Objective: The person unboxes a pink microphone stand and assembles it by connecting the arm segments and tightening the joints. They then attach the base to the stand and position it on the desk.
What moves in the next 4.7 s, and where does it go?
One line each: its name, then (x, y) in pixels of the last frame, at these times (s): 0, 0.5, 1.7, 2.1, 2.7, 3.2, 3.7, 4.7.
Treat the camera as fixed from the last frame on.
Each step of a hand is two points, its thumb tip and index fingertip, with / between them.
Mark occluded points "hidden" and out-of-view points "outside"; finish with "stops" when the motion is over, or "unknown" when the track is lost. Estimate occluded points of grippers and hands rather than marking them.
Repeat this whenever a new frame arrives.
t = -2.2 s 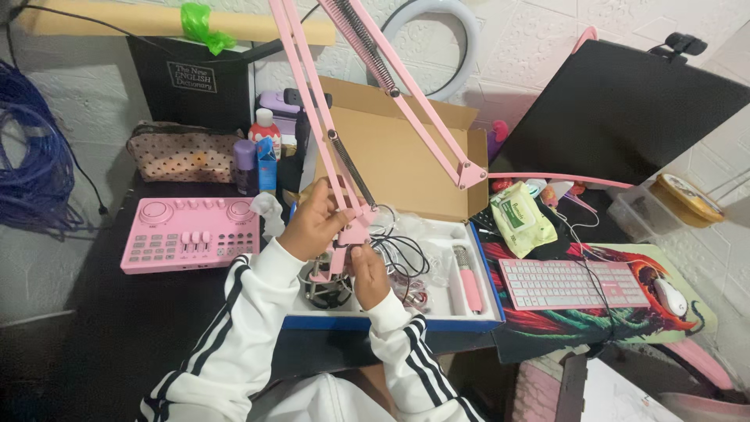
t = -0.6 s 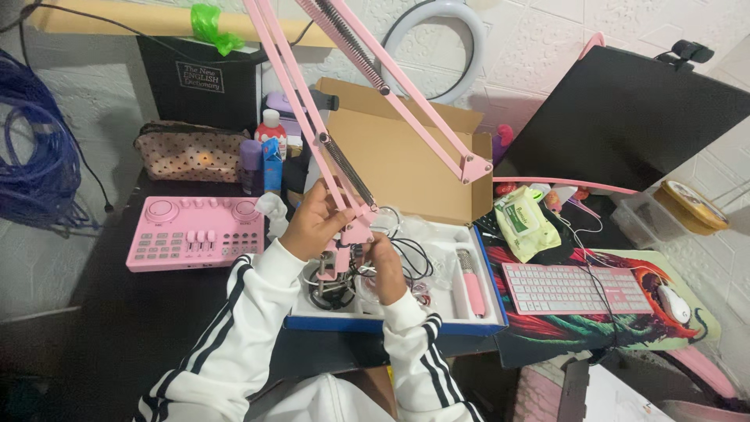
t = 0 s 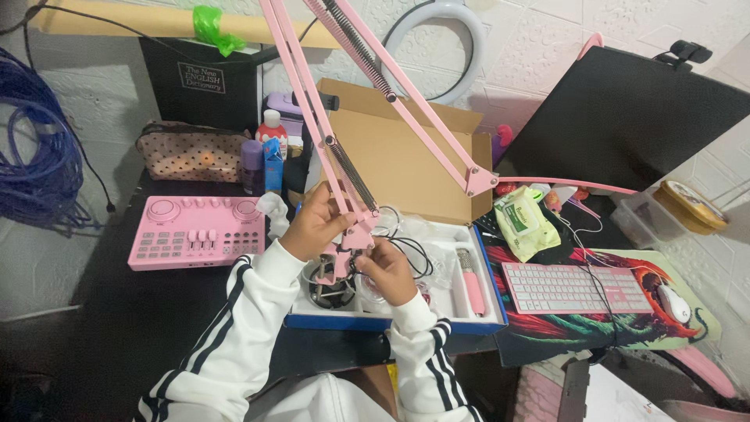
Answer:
pink microphone boom arm: (325, 132) (323, 135) (335, 142) (347, 142) (351, 142) (356, 145) (348, 144) (315, 133)
left hand: (353, 215)/(353, 187) (354, 217)/(353, 188) (357, 221)/(357, 197) (361, 223)/(360, 200) (368, 239)/(352, 203) (361, 243)/(351, 205) (360, 242)/(348, 202) (358, 226)/(347, 202)
right hand: (361, 259)/(360, 249) (357, 254)/(357, 272) (360, 258)/(356, 276) (361, 258)/(350, 273) (360, 257)/(346, 272) (343, 266)/(360, 288) (341, 272)/(354, 284) (359, 252)/(356, 266)

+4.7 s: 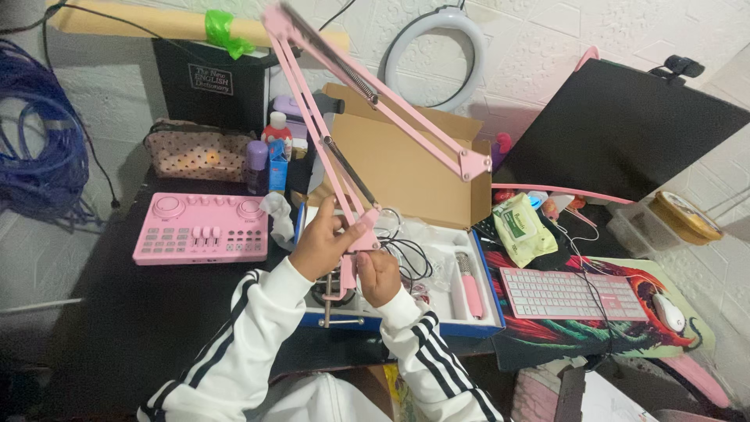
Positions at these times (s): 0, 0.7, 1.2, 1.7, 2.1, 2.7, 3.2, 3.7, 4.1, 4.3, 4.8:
pink microphone boom arm: (322, 136) (335, 133) (334, 132) (335, 133) (341, 133) (340, 134) (341, 134) (335, 133) (335, 137) (339, 139) (343, 145)
pink desk clamp base: (345, 279) (337, 272) stops
right hand: (362, 254)/(358, 268) (363, 260)/(363, 262) (357, 267)/(359, 252) (359, 266)/(362, 253) (358, 265)/(361, 255) (358, 259)/(355, 257) (359, 252)/(351, 254) (355, 258)/(352, 249) (356, 254)/(354, 269) stops

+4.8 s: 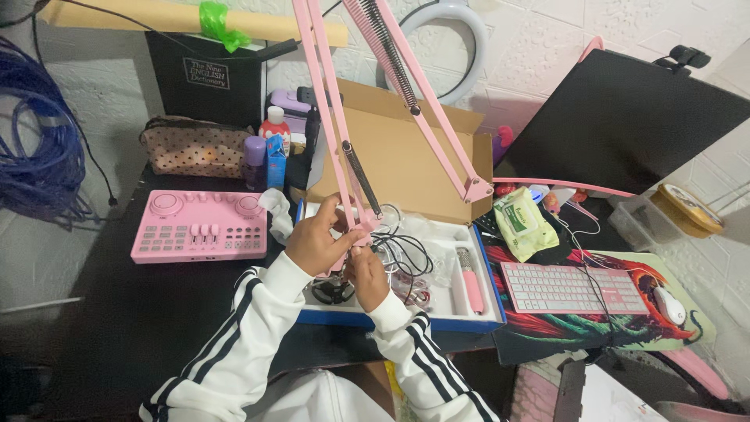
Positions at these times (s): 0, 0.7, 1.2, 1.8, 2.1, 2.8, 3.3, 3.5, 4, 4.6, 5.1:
pink microphone boom arm: (341, 140) (342, 132) (377, 139) (391, 123) (348, 117) (345, 122) (350, 119) (379, 147) (395, 116) (377, 109) (363, 115)
pink desk clamp base: (336, 265) (333, 268) (330, 283) (305, 244) (285, 231) (259, 248) (271, 254) (280, 249) (283, 245) (288, 240) (282, 245)
left hand: (362, 234)/(347, 198) (359, 234)/(355, 200) (360, 252)/(371, 219) (321, 250)/(311, 206) (301, 224)/(294, 202) (269, 227)/(274, 224) (285, 228)/(290, 226) (296, 234)/(297, 226) (313, 231)/(311, 201) (324, 255)/(322, 214) (310, 259)/(309, 232)
right hand: (358, 250)/(351, 264) (392, 233)/(377, 206) (376, 182)/(352, 166) (348, 156)/(360, 151) (329, 144)/(335, 144) (360, 145)/(383, 63) (353, 109)/(360, 90) (374, 90)/(398, 58) (452, 54)/(476, 28) (564, 72)/(540, 42) (564, 76)/(531, 46)

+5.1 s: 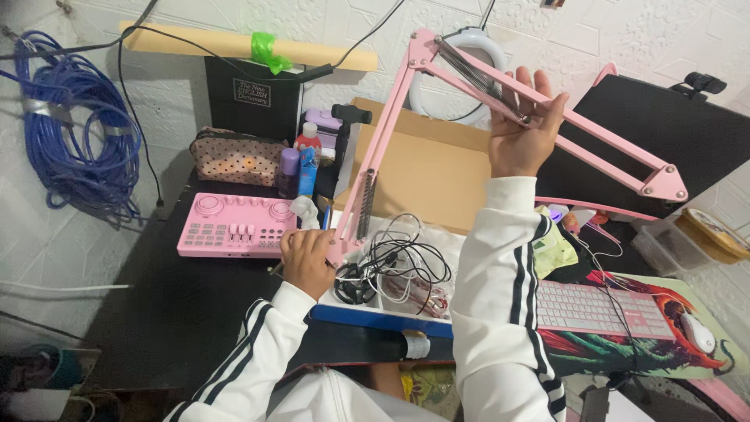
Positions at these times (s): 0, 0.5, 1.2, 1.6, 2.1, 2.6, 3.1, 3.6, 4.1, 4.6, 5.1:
pink microphone boom arm: (387, 129) (378, 125) (412, 123) (407, 121) (395, 133) (380, 158) (358, 173) (348, 182) stops
pink desk clamp base: (307, 244) (313, 242) (320, 239) (323, 243) (308, 260) (296, 278) (292, 269) (293, 260) stops
left hand: (331, 259)/(332, 233) (330, 252)/(330, 227) (324, 251)/(310, 207) (331, 254)/(314, 214) (313, 262)/(313, 243) (299, 282)/(299, 261) (294, 275)/(294, 255) (290, 265)/(293, 250) stops
right hand: (569, 99)/(540, 73) (360, 166)/(365, 148) (378, 146)/(379, 145) (372, 154)/(372, 141) (359, 175)/(365, 154) (346, 197)/(350, 191) (337, 212)/(336, 207) (311, 283)/(308, 298) (305, 263)/(299, 282) (302, 266)/(298, 282) (308, 256)/(303, 277)

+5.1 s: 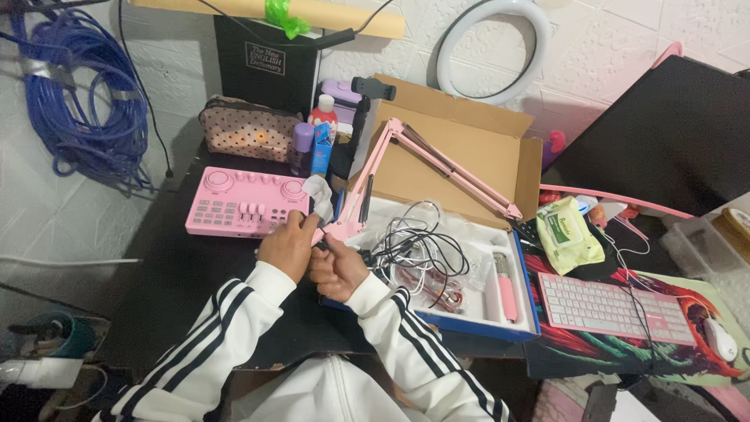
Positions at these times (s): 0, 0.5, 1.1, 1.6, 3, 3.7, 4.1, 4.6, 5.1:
pink microphone boom arm: (375, 161) (376, 161) (376, 162) (377, 162) (393, 173) (399, 174) stops
pink desk clamp base: (315, 237) (315, 238) (316, 236) (317, 238) (379, 274) (403, 272) (403, 274) (405, 274) (400, 269)
left hand: (307, 240)/(312, 221) (305, 239)/(308, 219) (306, 239)/(308, 218) (309, 241)/(311, 218) (388, 260)/(380, 252) (405, 250)/(399, 251) (409, 259)/(396, 256) (410, 256)/(398, 254) (404, 248)/(394, 248)
right hand: (329, 233)/(323, 256) (320, 242)/(321, 263) (324, 236)/(323, 255) (321, 241)/(319, 262) (411, 249)/(401, 282) (422, 255)/(415, 265) (413, 268)/(410, 263) (424, 253)/(414, 280) (413, 262)/(409, 258)

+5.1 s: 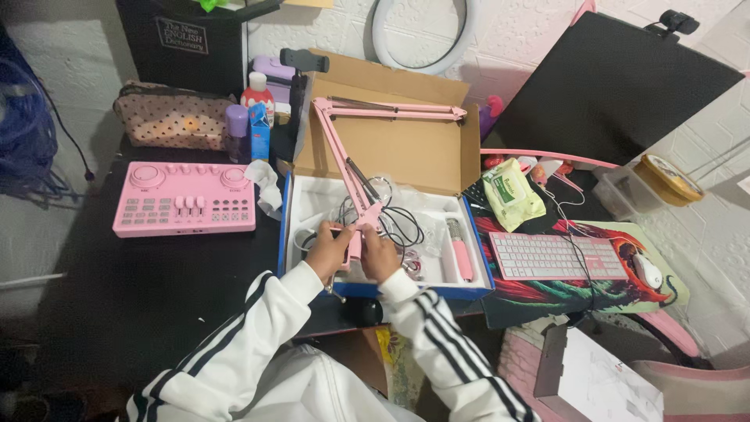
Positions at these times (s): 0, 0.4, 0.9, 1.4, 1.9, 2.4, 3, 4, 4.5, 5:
pink desk clamp base: (353, 250) (346, 254) (335, 248) (334, 245) (335, 243) (329, 253) (318, 250) (321, 256) stops
left hand: (352, 228)/(344, 230) (347, 233)/(336, 234) (337, 224)/(328, 226) (333, 223)/(326, 217) (340, 252)/(326, 229) (336, 261)/(326, 234) (325, 251)/(324, 246) (306, 236)/(315, 236) (316, 230)/(310, 253) (312, 228)/(319, 238)
right hand: (365, 241)/(361, 238) (356, 234)/(370, 255) (344, 241)/(353, 254) (353, 232)/(349, 248) (350, 237)/(345, 245) (354, 235)/(348, 235) (341, 227)/(338, 238) (345, 234)/(339, 234) stops

